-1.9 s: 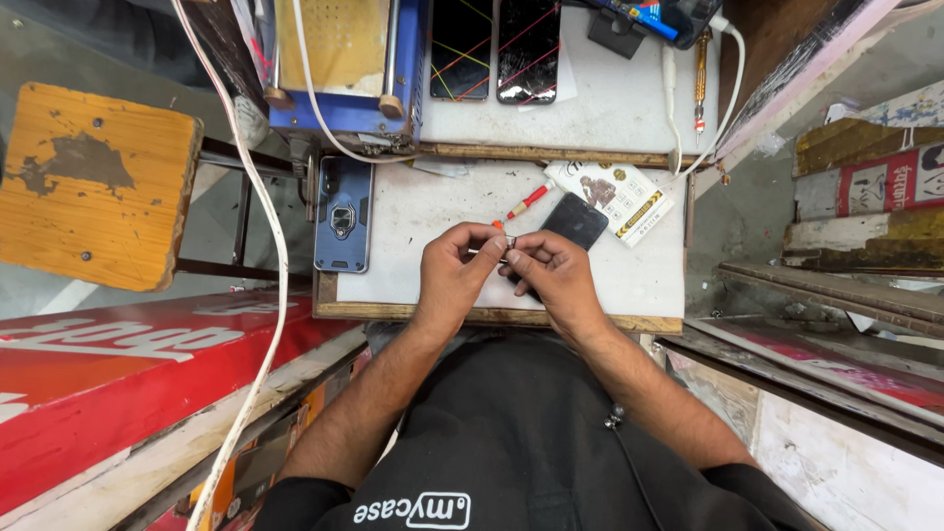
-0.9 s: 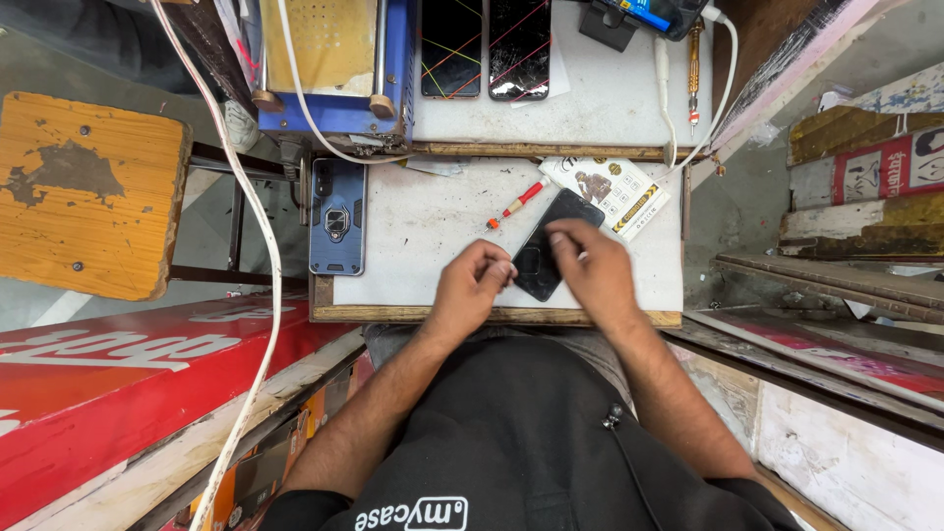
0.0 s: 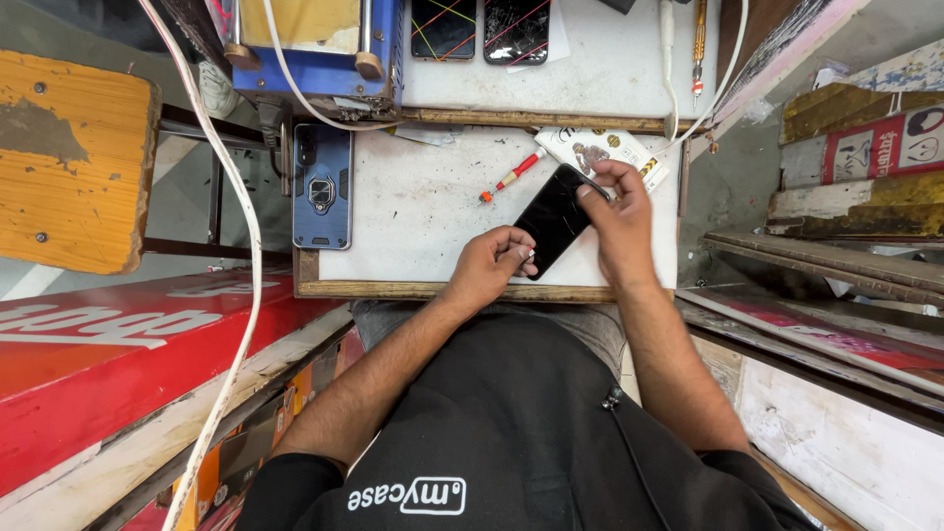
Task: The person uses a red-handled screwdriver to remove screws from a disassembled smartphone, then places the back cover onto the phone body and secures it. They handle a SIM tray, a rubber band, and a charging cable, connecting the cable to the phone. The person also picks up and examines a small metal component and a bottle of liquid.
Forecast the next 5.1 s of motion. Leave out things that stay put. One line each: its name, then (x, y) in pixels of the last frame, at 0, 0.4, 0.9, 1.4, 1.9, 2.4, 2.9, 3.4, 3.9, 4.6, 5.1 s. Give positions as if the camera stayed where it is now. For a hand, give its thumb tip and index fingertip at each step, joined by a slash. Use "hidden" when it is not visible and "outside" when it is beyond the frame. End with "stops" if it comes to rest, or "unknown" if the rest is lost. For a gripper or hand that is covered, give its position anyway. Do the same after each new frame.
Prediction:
black smartphone: (555, 221) (547, 233) (548, 243) (532, 246) (542, 262) (544, 249) (539, 233) (523, 261) (516, 232) (514, 242) (507, 213)
red-handled screwdriver: (513, 176) (513, 176) (513, 176) (513, 176) (513, 176) (513, 176) (513, 176) (513, 176) (513, 176) (622, 90) (653, 115)
SIM tray: (528, 257) (494, 238) (523, 208) (500, 218) hidden hidden hidden hidden hidden hidden hidden
left hand: (525, 248)/(533, 248) (498, 231)/(503, 222) (521, 211)/(524, 205) (500, 217)/(497, 213) (498, 231)/(514, 198) (515, 228)/(523, 214) (483, 246)/(479, 229) (494, 265)/(488, 247) (483, 245)/(467, 235) (579, 152)/(573, 112) (454, 230)/(443, 216)
right hand: (581, 192)/(595, 166) (564, 210)/(568, 175) (553, 212)/(539, 179) (536, 220)/(534, 181) (545, 228)/(538, 189) (549, 217)/(548, 179) (558, 210)/(561, 186) (583, 207)/(561, 214) (555, 239)/(552, 227) (549, 252)/(544, 238) (536, 241)/(531, 215)

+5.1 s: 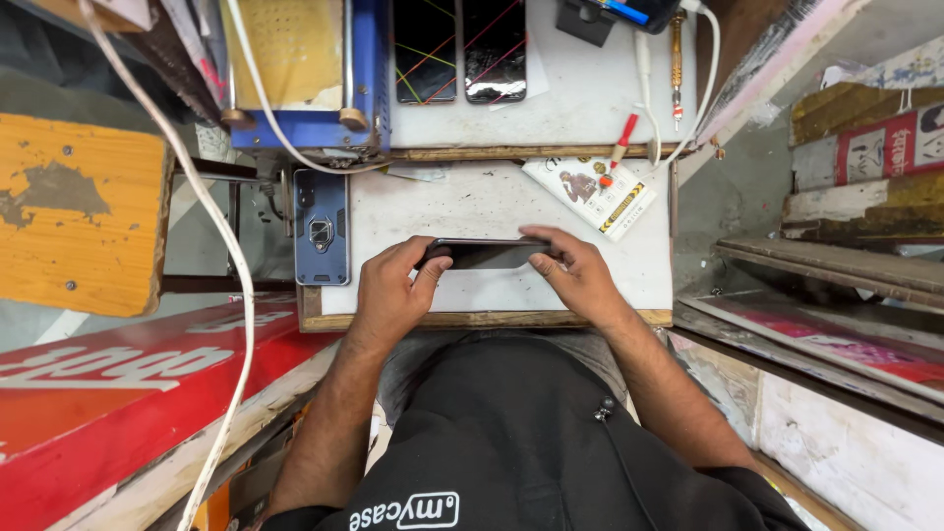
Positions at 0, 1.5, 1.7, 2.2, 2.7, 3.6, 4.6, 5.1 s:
black smartphone: (487, 254) (514, 254) (510, 252) (461, 256) (460, 253) (458, 252) (499, 334) (473, 341)
orange rubber band: hidden hidden hidden hidden hidden (573, 98) (536, 255) (561, 270)
left hand: (451, 259)/(441, 246) (504, 258)/(502, 244) (502, 270)/(495, 246) (443, 239)/(441, 228) (438, 231)/(440, 220) (436, 230)/(437, 219) (522, 320)/(532, 308) (499, 328)/(516, 277)
right hand: (536, 264)/(531, 238) (535, 264)/(536, 241) (531, 253)/(532, 237) (554, 137)/(553, 124) (533, 57)/(528, 22) (579, 103)/(579, 105) (553, 234)/(547, 244) (610, 258)/(606, 258)

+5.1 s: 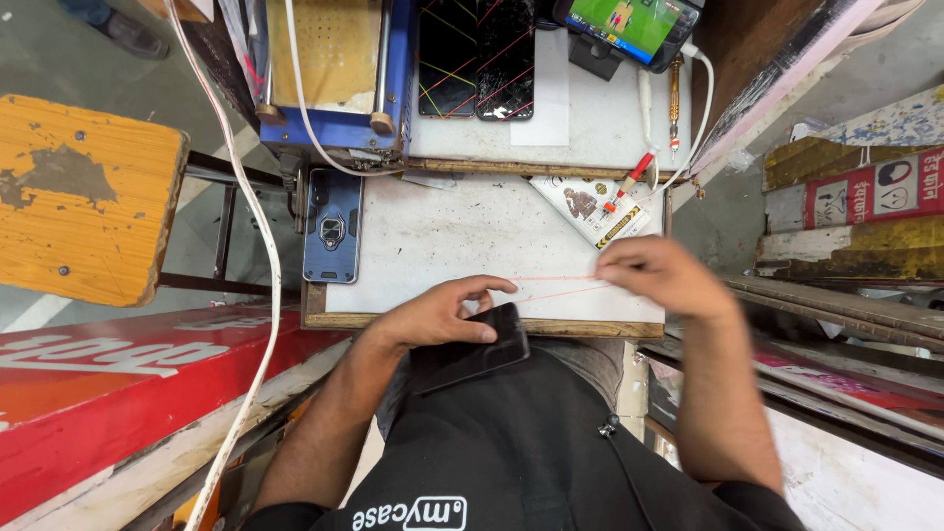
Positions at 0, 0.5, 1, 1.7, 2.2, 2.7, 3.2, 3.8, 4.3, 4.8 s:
black smartphone: (469, 351) (488, 337) (469, 315) (473, 313) (436, 281) (429, 278) (440, 276) (496, 302) (510, 279) (487, 311)
orange rubber band: (558, 286) (505, 286) (495, 267) (505, 262) (481, 254) (524, 254) (531, 252) (531, 250) (540, 257) (550, 264)
left hand: (496, 339)/(513, 291) (507, 316)/(492, 301) (478, 285)/(462, 274) (483, 277)/(468, 273) (430, 238)/(418, 245) (421, 232)/(426, 240) (439, 233)/(422, 239) (514, 278)/(498, 238) (504, 270)/(502, 240) (492, 286)/(508, 292)
right hand: (604, 278)/(600, 278) (522, 279)/(518, 286) (508, 294)/(501, 285) (529, 295)/(513, 289) (535, 297)/(527, 293) (617, 278)/(615, 286) (626, 280)/(622, 289) (538, 252)/(527, 257) (535, 265)/(528, 262) (559, 260)/(532, 256)

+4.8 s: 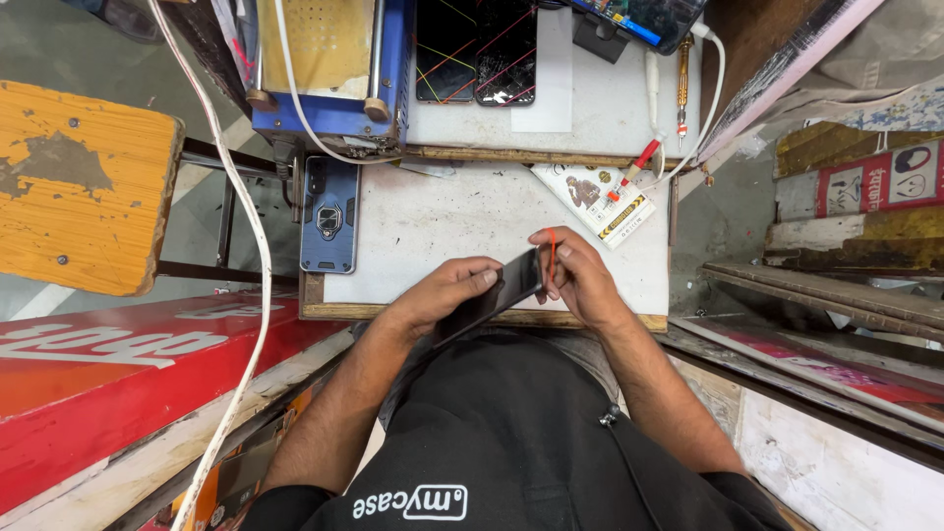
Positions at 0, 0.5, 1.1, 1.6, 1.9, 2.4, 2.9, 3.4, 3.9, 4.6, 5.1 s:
black smartphone: (488, 301) (494, 316) (495, 310) (480, 256) (506, 246) (507, 254) (522, 276) (489, 299) (513, 326) (494, 335) (495, 323)
orange rubber band: (552, 254) (547, 293) (539, 287) (501, 264) (507, 234) (510, 253) (522, 273) (542, 257) (511, 251) (525, 292) (546, 273)
left hand: (493, 276)/(509, 282) (504, 291)/(514, 307) (504, 280)/(507, 297) (463, 232)/(468, 247) (501, 257)/(486, 254) (521, 267)/(510, 227) (520, 291)/(539, 254) (497, 289)/(521, 265) (529, 320)/(552, 310) (511, 321)/(526, 310) (514, 303)/(517, 299)
right hand: (561, 250)/(534, 245) (526, 306)/(516, 286) (522, 305)/(514, 275) (517, 286)/(514, 298) (524, 259)/(523, 265) (515, 261)/(514, 258) (556, 262)/(553, 270) (561, 253)/(556, 264) (523, 242)/(509, 254) (532, 321)/(514, 297) (545, 271)/(525, 266)

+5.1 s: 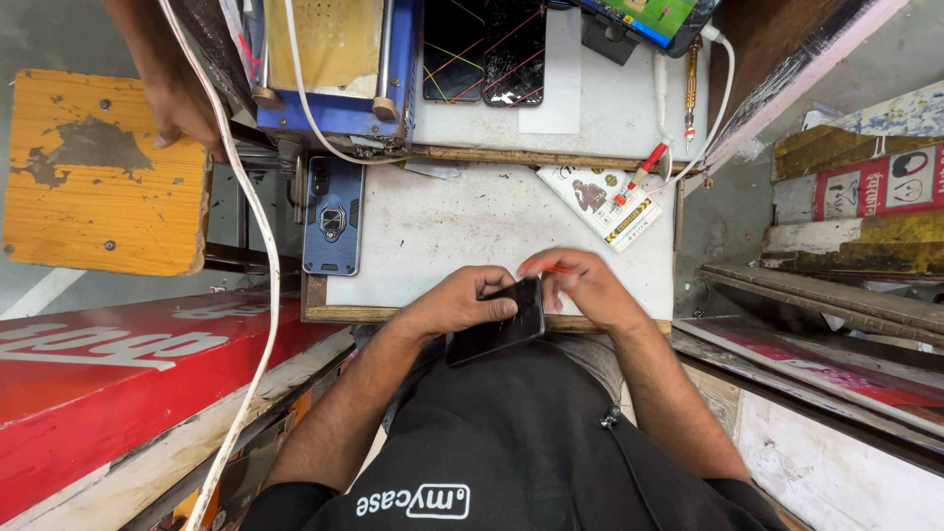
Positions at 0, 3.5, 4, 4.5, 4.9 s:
black smartphone: (497, 324) (450, 87) stops
orange rubber band: (549, 274) (555, 201) stops
left hand: (516, 305)/(519, 301) (459, 247)/(467, 238) (460, 247)/(468, 239) (462, 247)/(470, 238) (463, 243)/(465, 231)

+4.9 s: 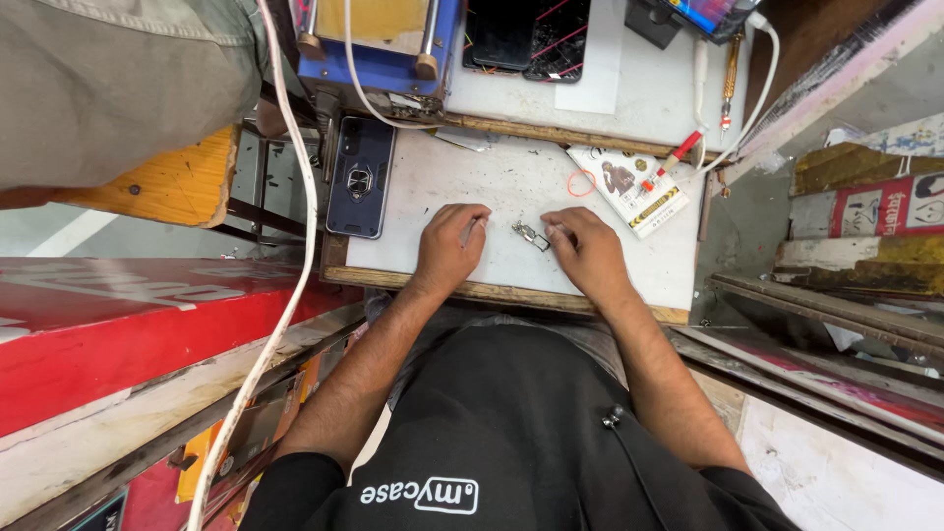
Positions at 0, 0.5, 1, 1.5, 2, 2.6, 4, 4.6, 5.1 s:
thin metal pin: hidden hidden hidden hidden hidden (383, 133) (519, 230) (523, 232) (475, 216)
left hand: (481, 224)/(484, 213) (398, 99)/(387, 104) (377, 104)/(375, 108) (393, 130)/(386, 129) (377, 126)/(377, 114) (387, 138)/(379, 130) (517, 238)/(518, 231) (519, 238)/(520, 231) (483, 218)/(481, 212)
right hand: (548, 233)/(547, 222) (532, 250)/(540, 226) (526, 245)/(530, 224) (525, 247)/(529, 229) (525, 253)/(530, 232) (530, 239)/(530, 237) (540, 241)/(532, 229) (544, 240)/(532, 232) (549, 223)/(539, 229)

